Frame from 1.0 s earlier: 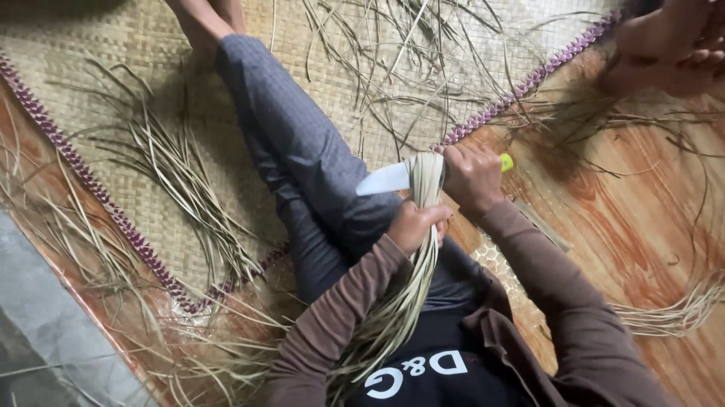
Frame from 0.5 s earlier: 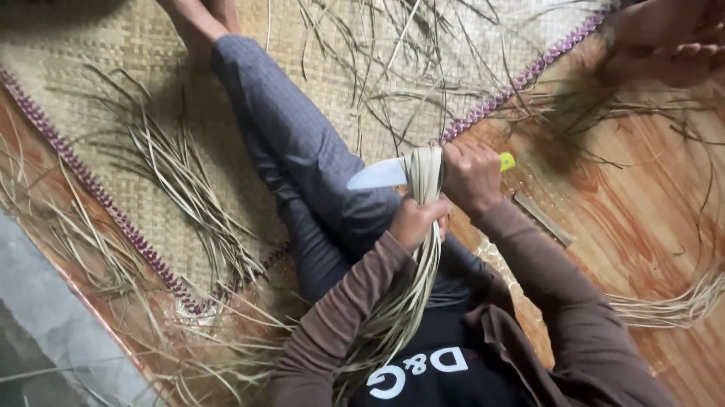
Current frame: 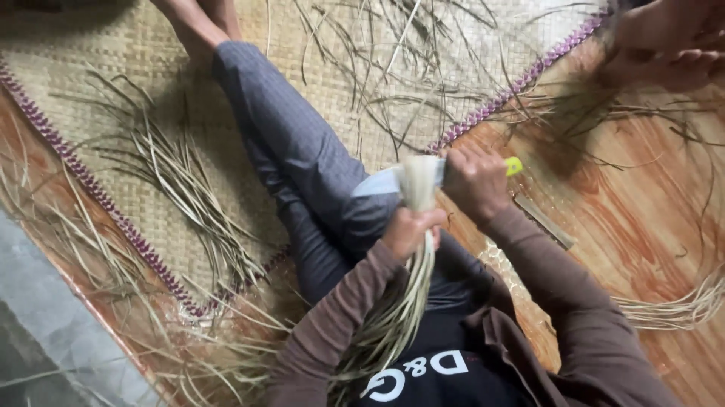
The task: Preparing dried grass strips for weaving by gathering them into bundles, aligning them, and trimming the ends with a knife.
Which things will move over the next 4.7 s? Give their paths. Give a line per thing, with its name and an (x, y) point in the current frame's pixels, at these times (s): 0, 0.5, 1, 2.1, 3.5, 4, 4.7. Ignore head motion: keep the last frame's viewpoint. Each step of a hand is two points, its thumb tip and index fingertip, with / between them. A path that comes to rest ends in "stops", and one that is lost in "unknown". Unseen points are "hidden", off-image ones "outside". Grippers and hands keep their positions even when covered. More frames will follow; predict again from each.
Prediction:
knife with yellow-green handle: (439, 174) (443, 171) (444, 174) (446, 175) (457, 174) (448, 175) (455, 174)
left hand: (440, 211)/(432, 231) (432, 215)/(427, 234) (442, 221)/(435, 237) (453, 220)/(445, 236) (442, 229)/(434, 246) (442, 230)/(434, 247) (441, 233)/(439, 250)
right hand: (445, 155)/(453, 166) (449, 157)/(460, 167) (449, 151)/(458, 163) (449, 153)/(458, 166) (461, 150)/(468, 161) (453, 154)/(458, 163) (460, 148)/(469, 166)

